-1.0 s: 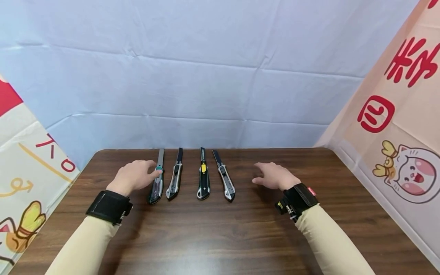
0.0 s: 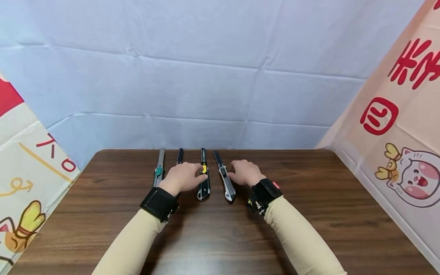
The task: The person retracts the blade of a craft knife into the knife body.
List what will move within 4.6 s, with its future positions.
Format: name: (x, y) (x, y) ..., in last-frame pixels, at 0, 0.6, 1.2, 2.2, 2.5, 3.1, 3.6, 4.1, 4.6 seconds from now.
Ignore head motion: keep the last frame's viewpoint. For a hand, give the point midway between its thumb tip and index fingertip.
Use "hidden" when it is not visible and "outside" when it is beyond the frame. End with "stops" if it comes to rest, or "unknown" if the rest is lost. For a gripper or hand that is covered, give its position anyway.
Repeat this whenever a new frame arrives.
left hand: (210, 173) (210, 175) (210, 176) (229, 190) stops
right hand: (234, 171) (228, 175) (228, 176) (230, 175) (231, 174) (232, 166) (228, 162) stops

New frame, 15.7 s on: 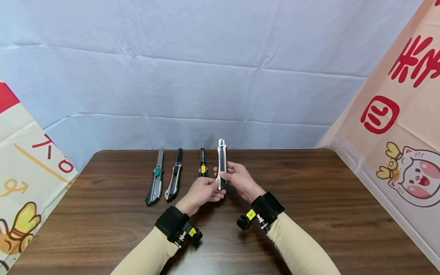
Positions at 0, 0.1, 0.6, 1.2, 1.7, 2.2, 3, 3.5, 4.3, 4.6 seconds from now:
silver craft knife with black ribbed grip: (222, 165) (222, 165) (223, 164) (230, 167) (242, 169) (256, 170) (271, 173) (273, 176) stops
left hand: (226, 184) (226, 184) (227, 183) (233, 184) (245, 185) (260, 186) (275, 189) (276, 193) (268, 192) (262, 189)
right hand: (224, 168) (224, 168) (225, 168) (233, 170) (246, 172) (261, 172) (277, 175) (278, 177) (283, 178) (283, 174)

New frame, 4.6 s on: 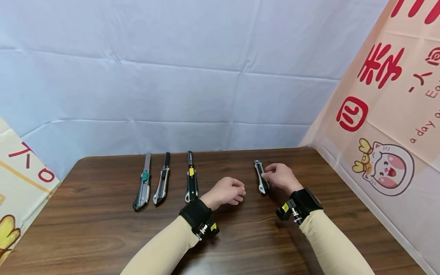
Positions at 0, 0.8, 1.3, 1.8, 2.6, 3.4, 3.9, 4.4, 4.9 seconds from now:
black craft knife with yellow slider: (192, 180) (192, 180) (192, 180) (192, 178) (194, 176) (204, 173) (207, 173) (213, 176) (214, 176)
left hand: (249, 188) (201, 179) (196, 184) (202, 187) (199, 186) (209, 187) (213, 186) (217, 188) (219, 194)
right hand: (268, 172) (229, 174) (216, 176) (217, 177) (216, 177) (213, 168) (213, 169) (218, 169) (220, 167)

